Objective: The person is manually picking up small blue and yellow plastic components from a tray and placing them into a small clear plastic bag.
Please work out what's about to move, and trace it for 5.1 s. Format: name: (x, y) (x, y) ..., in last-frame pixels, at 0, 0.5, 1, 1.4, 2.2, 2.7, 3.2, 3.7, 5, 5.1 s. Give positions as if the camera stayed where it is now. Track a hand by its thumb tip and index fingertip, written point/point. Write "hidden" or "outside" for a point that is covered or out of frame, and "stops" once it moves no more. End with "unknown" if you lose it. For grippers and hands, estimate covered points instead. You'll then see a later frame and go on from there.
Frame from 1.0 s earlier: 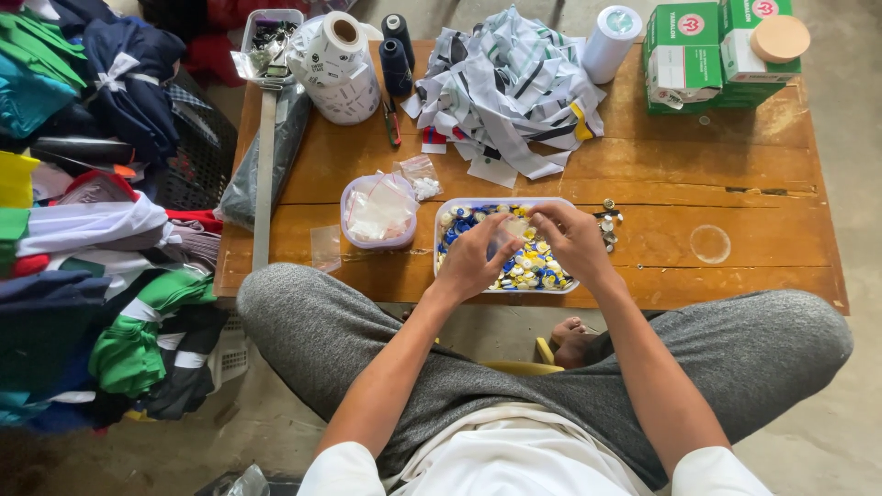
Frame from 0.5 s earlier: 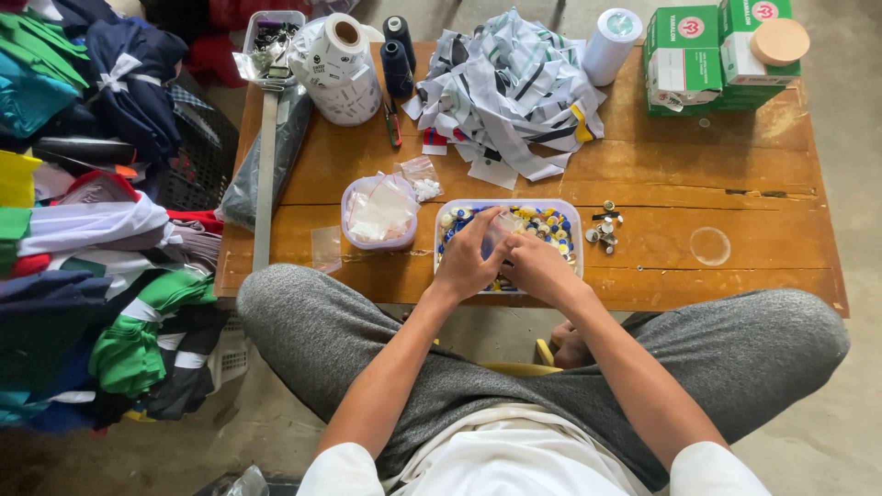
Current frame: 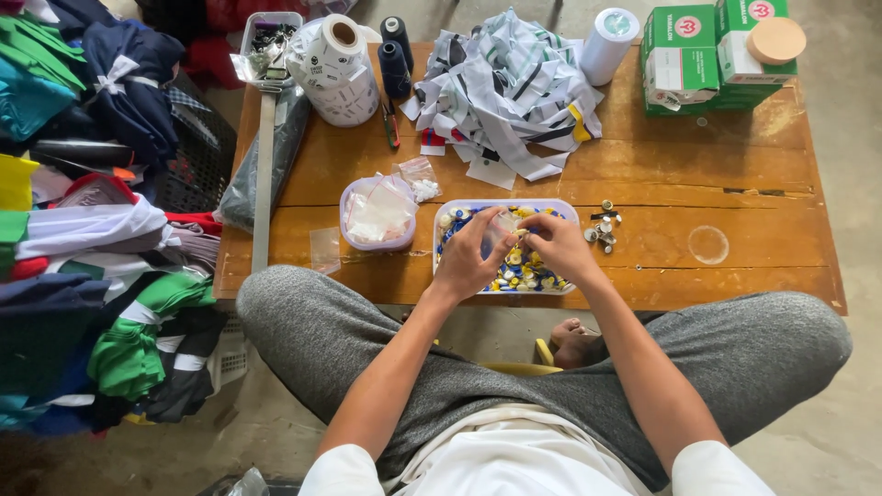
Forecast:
left hand: (515, 238)/(504, 211) (516, 238)/(505, 212) (519, 243)/(509, 215) (520, 248)/(510, 219) (521, 251)/(515, 225) (520, 235)/(509, 214) stops
right hand: (525, 238)/(520, 223) (534, 227)/(524, 215) (537, 236)/(525, 225) (539, 230)/(526, 222) (527, 228)/(523, 215) (508, 249)/(510, 236) (524, 241)/(517, 228) (543, 222)/(530, 213) (540, 248)/(533, 236) (536, 246)/(530, 235)

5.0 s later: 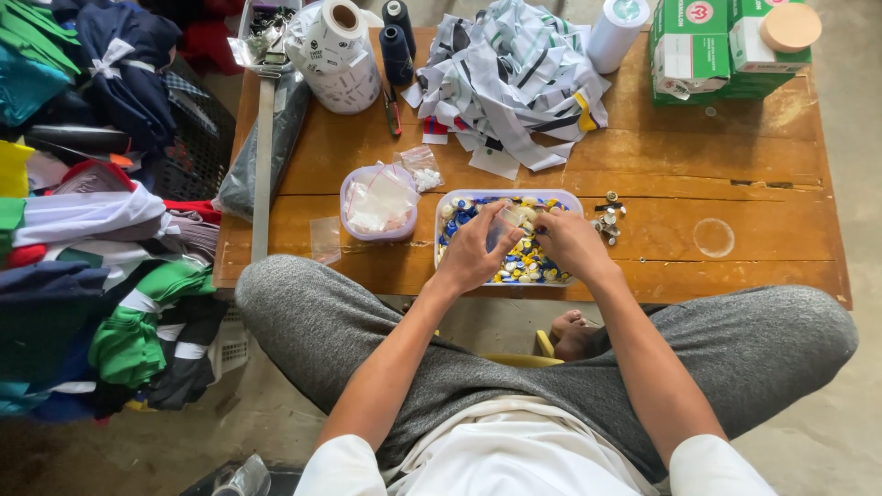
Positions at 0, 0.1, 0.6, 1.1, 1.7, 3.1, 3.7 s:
left hand: (520, 231)/(509, 207) (520, 231)/(509, 207) (522, 235)/(511, 210) (528, 246)/(521, 220) (526, 242)/(518, 221) (522, 237)/(513, 214) (523, 241)/(514, 215)
right hand: (542, 239)/(536, 227) (539, 237)/(533, 226) (539, 233)/(536, 222) (529, 224)/(527, 205) (537, 211)/(534, 207) (545, 226)/(530, 209) (537, 235)/(532, 222)

